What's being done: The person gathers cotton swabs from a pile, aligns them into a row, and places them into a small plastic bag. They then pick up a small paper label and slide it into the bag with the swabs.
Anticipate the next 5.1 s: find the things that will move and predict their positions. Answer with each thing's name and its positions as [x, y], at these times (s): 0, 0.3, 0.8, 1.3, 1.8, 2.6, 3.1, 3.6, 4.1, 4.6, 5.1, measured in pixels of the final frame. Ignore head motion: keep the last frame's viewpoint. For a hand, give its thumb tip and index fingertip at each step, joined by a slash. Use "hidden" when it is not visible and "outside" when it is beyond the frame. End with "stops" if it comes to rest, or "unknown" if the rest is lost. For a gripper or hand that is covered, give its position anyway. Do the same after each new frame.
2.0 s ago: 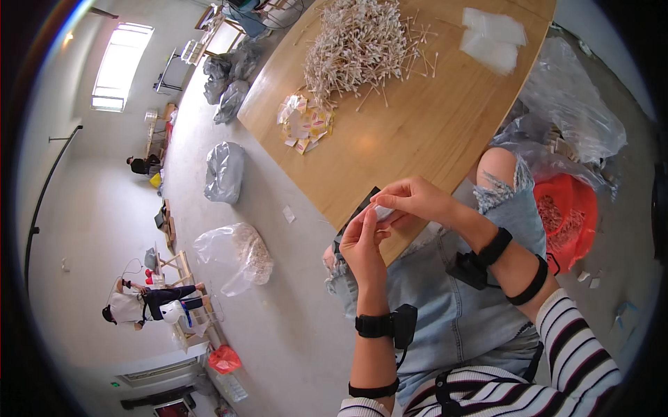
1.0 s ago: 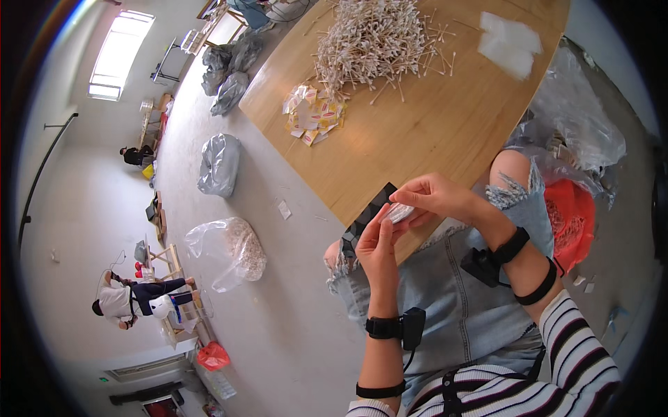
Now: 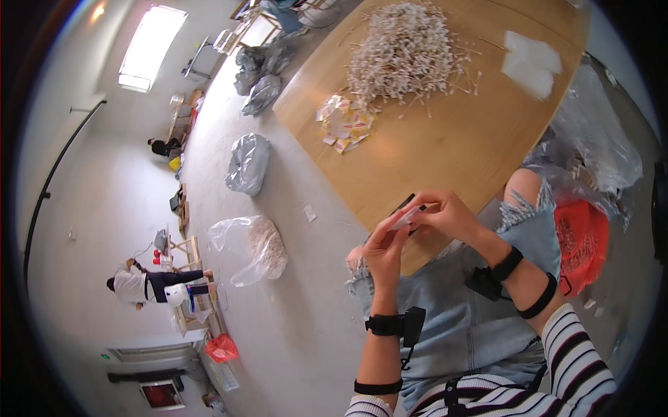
small clear plastic bag: [407, 217] [429, 220] [450, 217] [438, 229] [429, 229] [429, 231] [438, 251] [443, 251] [437, 260] [467, 281] [589, 194]
left hand: [402, 225]/[404, 215] [417, 220]/[418, 213] [440, 219]/[437, 213] [430, 231]/[431, 220] [424, 234]/[419, 221] [422, 232]/[419, 226] [438, 243]/[432, 236] [431, 246]/[428, 245] [427, 257]/[422, 239] [454, 267]/[459, 260] [462, 266]/[465, 261]
right hand: [410, 219]/[405, 214] [430, 210]/[430, 211] [454, 204]/[457, 205] [449, 222]/[447, 219] [435, 227]/[430, 219] [439, 228]/[436, 214] [437, 239]/[441, 238] [449, 233]/[455, 235] [456, 248]/[459, 246] [473, 277]/[475, 271] [595, 201]/[593, 200]

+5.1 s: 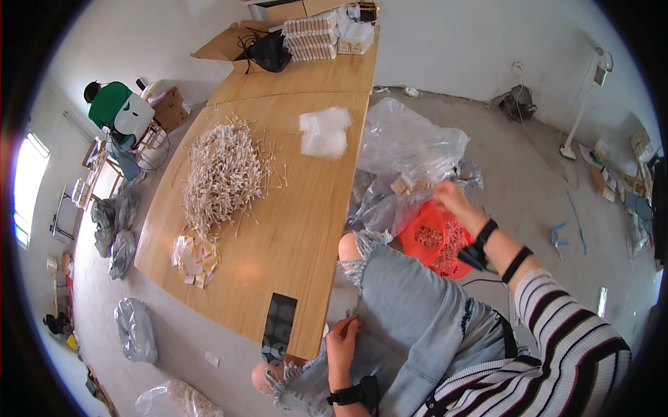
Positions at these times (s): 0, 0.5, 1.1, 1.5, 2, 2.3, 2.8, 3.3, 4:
small clear plastic bag: hidden hidden [330, 138] [312, 238] [349, 296] [373, 306] [345, 287] [379, 281] hidden
small clear plastic bag: hidden hidden hidden hidden hidden hidden hidden [293, 301] [311, 294]
left hand: [355, 322]/[356, 317] [355, 318]/[354, 318] [358, 316]/[356, 318] [339, 326]/[346, 312] [392, 310]/[364, 298] [404, 316]/[399, 310] [302, 397]/[297, 381] [275, 311]/[278, 311] [316, 301]/[319, 309]
right hand: [432, 193]/[431, 193] [396, 203]/[392, 204] [343, 172]/[337, 159] [321, 226]/[319, 219] [357, 284]/[352, 281] [382, 291]/[377, 290] [347, 263]/[338, 266] [369, 260]/[357, 258] [368, 276]/[352, 270]

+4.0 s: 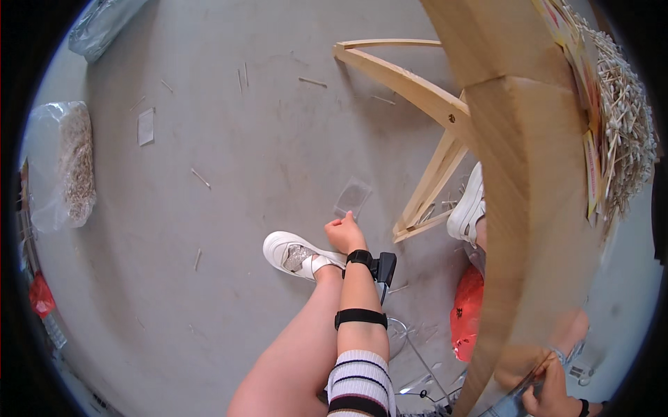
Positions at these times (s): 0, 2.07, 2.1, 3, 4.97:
small clear plastic bag: [353, 198] hidden hidden outside outside
left hand: [349, 214]/[340, 222] outside outside outside [336, 412]/[304, 406]
right hand: [532, 386]/[540, 375] [598, 228]/[603, 222] [597, 223]/[602, 216] outside [502, 394]/[510, 385]

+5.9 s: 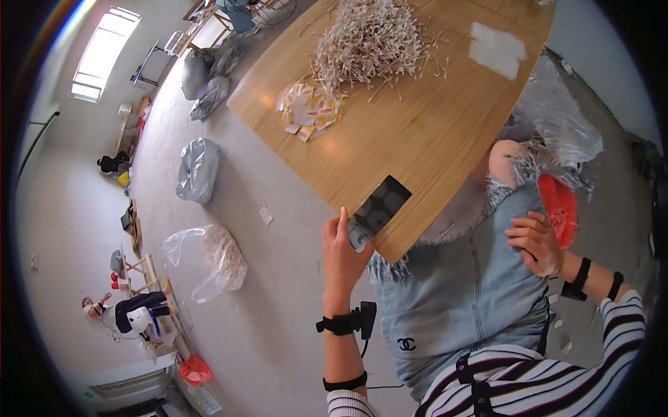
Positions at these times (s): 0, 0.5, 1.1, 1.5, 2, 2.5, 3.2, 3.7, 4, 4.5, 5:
left hand: [366, 242]/[344, 208] [399, 231]/[360, 205] [505, 348]/[511, 345] [491, 344]/[490, 342] [482, 358]/[457, 312] [470, 336]/[459, 313] [487, 354]/[482, 351] [516, 347]/[511, 344] [493, 340]/[491, 330] [485, 377]/[490, 363] [562, 377]/[565, 345]
right hand: [527, 250]/[515, 244] [520, 253]/[509, 241] outside [437, 16]/[428, 17] [296, 274]/[260, 240] [351, 257]/[344, 260] [352, 133]/[348, 130] [361, 120]/[356, 112] [376, 109]/[372, 102] [479, 73]/[485, 69] [332, 270]/[332, 269]

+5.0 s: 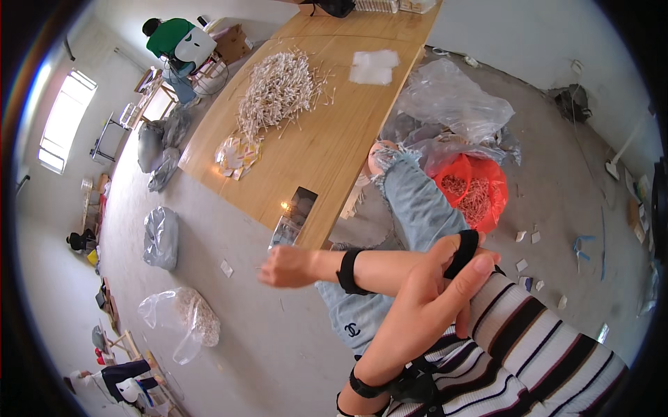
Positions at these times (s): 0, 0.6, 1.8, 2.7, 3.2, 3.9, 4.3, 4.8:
small bunch of cotton swabs: hidden hidden hidden hidden hidden [299, 119] [304, 150] [301, 161]
left hand: [478, 255]/[480, 240] [460, 347]/[464, 312] [404, 348]/[440, 295] [371, 258]/[362, 239] [376, 239]/[377, 228] [349, 226]/[347, 219] [326, 209]/[320, 204] [311, 191]/[284, 190]
right hand: [275, 277]/[274, 275] [247, 194]/[246, 188] [272, 216]/[267, 216] [238, 174]/[231, 177] [239, 199]/[233, 202] [302, 127]/[295, 118] [313, 170]/[308, 155] [328, 157]/[311, 139]

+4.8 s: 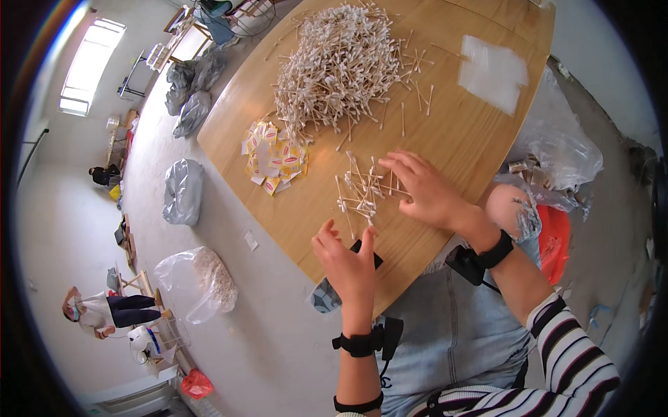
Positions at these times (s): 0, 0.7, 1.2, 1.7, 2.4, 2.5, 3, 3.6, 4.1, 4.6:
small bunch of cotton swabs: [364, 191] [366, 201] [376, 193] [388, 184] [398, 179] [398, 177] [393, 188] [396, 191] [366, 199] [371, 200]
single cotton swab: hidden hidden hidden hidden hidden hidden hidden [440, 147] [605, 221] [581, 255]
left hand: [371, 233]/[334, 222] [370, 224]/[358, 203] [406, 223]/[365, 200] [410, 206]/[368, 191] [410, 208]/[371, 189] [409, 208]/[370, 190] [410, 210]/[374, 190] [403, 212]/[364, 192] [378, 223]/[343, 203] unknown
right hand: [402, 191]/[384, 161] [396, 205]/[382, 200] [395, 178]/[387, 172] [417, 165]/[416, 162] [420, 143]/[414, 128] [424, 138]/[419, 124] [429, 131]/[423, 122] [448, 128]/[455, 139] [606, 209]/[603, 215] [588, 255]/[588, 251]

